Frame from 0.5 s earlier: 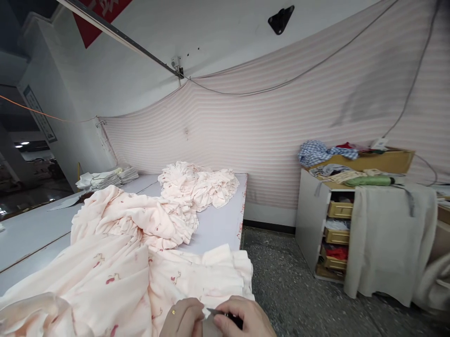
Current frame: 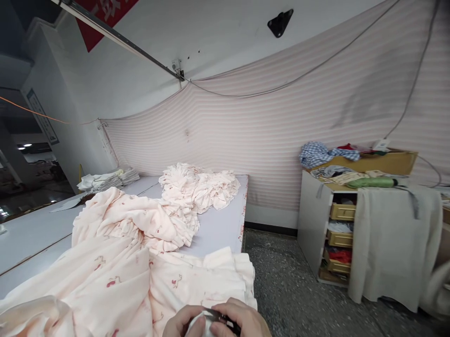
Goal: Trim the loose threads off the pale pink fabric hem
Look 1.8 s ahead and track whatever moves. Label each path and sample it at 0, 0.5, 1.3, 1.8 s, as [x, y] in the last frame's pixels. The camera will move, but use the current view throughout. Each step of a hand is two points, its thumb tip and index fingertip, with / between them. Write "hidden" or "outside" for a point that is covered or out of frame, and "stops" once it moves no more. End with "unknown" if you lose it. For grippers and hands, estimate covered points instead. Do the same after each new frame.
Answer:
black thread snips: [228, 316] [227, 312] [256, 302] [252, 287]
pale pink printed fabric: [137, 293] [136, 292] [137, 303] [144, 288]

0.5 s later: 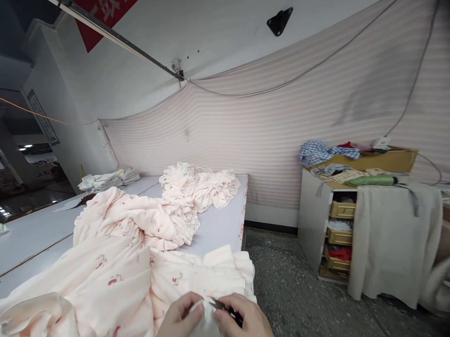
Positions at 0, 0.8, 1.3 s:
black thread snips: [226, 310] [255, 300] [251, 285]
pale pink printed fabric: [137, 290] [138, 301] [144, 286]
left hand: [202, 302]/[202, 308] [175, 279]/[176, 285] [161, 271]/[161, 269]
right hand: [220, 312]/[215, 310] [245, 297]/[249, 311] [243, 287]/[240, 282]

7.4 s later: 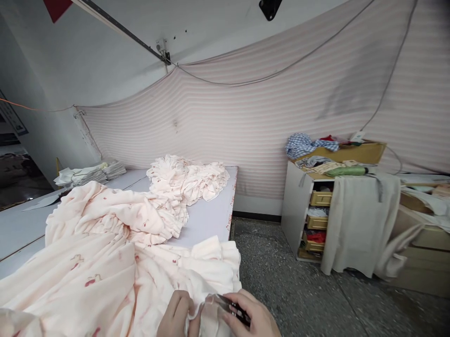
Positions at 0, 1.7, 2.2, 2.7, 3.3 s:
black thread snips: [232, 308] [224, 302] [204, 298] [204, 281] [202, 297]
pale pink printed fabric: [123, 288] [122, 291] [117, 290] [116, 290] [113, 294]
right hand: [225, 313]/[219, 301] [214, 306]/[210, 293] [197, 295]/[196, 297] [195, 282]/[197, 290] [192, 298]/[187, 297]

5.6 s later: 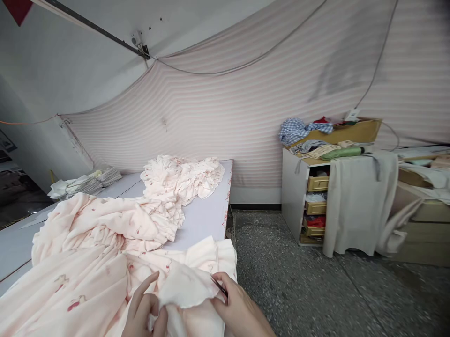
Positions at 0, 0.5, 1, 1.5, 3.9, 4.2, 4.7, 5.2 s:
black thread snips: [220, 286] [217, 299] [207, 305] [192, 307] [218, 292] [234, 268] [215, 318] [201, 292]
pale pink printed fabric: [120, 292] [108, 306] [101, 313] [100, 314] outside outside [111, 321] [106, 312]
right hand: [218, 296]/[212, 284] [206, 299]/[209, 306] [198, 303]/[198, 309] [179, 308]/[181, 315] [208, 287]/[209, 279] [226, 266]/[224, 265] [213, 322]/[210, 327] [193, 289]/[192, 301]

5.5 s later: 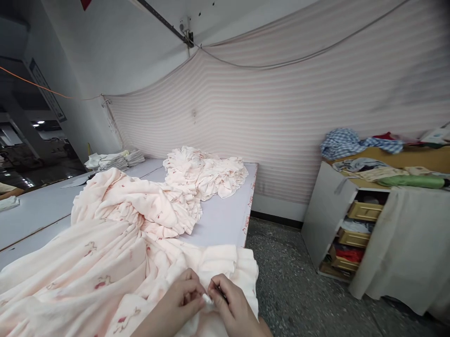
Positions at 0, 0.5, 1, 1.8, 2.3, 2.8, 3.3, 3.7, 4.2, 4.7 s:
black thread snips: [220, 293] [215, 298] [214, 297] [214, 298] [219, 296] [227, 318] [222, 316] [226, 286] [258, 287] [270, 294]
pale pink printed fabric: [132, 283] [131, 280] [133, 278] [134, 277] [132, 278] [131, 282] [130, 283] [132, 284] [141, 283] [143, 279]
left hand: [202, 297]/[206, 302] [197, 286]/[197, 291] [198, 290]/[200, 295] [196, 288]/[200, 289] [199, 296]/[202, 291] [193, 309]/[201, 313] [193, 312]/[203, 314] [176, 274]/[172, 277] [220, 315]/[221, 308] [162, 269]/[161, 267]
right hand: [212, 287]/[212, 298] [206, 300]/[202, 294] [209, 297]/[203, 296] [205, 296]/[201, 292] [211, 295]/[208, 298] [219, 317]/[217, 324] [219, 317]/[217, 328] [220, 285]/[219, 296] [250, 286]/[249, 292] [265, 292]/[259, 295]

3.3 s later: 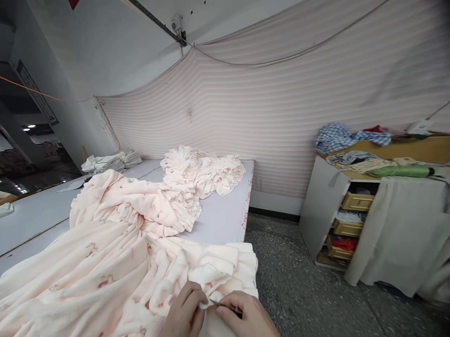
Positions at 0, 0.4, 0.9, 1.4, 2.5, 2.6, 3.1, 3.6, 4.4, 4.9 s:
black thread snips: [225, 307] [228, 279] [258, 279] [270, 285] [244, 269] [245, 275] [241, 282] [236, 270] [232, 281] [249, 270]
pale pink printed fabric: [134, 281] [135, 281] [145, 280] [146, 277] [154, 264] [152, 264] [144, 269] [140, 266] [135, 273] [136, 277]
left hand: [197, 305]/[206, 307] [178, 270]/[174, 273] [223, 307]/[224, 301] [164, 267]/[163, 265] [221, 268]/[224, 266] [221, 274]/[224, 272] [213, 281]/[220, 280] [217, 272]/[216, 272] [216, 273]/[216, 279] [188, 243]/[190, 244]
right hand: [221, 308]/[221, 319] [221, 278]/[221, 289] [250, 278]/[250, 284] [265, 283]/[260, 286] [239, 269]/[235, 264] [238, 274]/[235, 271] [234, 279]/[229, 278] [225, 266]/[224, 276] [224, 281]/[220, 284] [242, 267]/[244, 278]

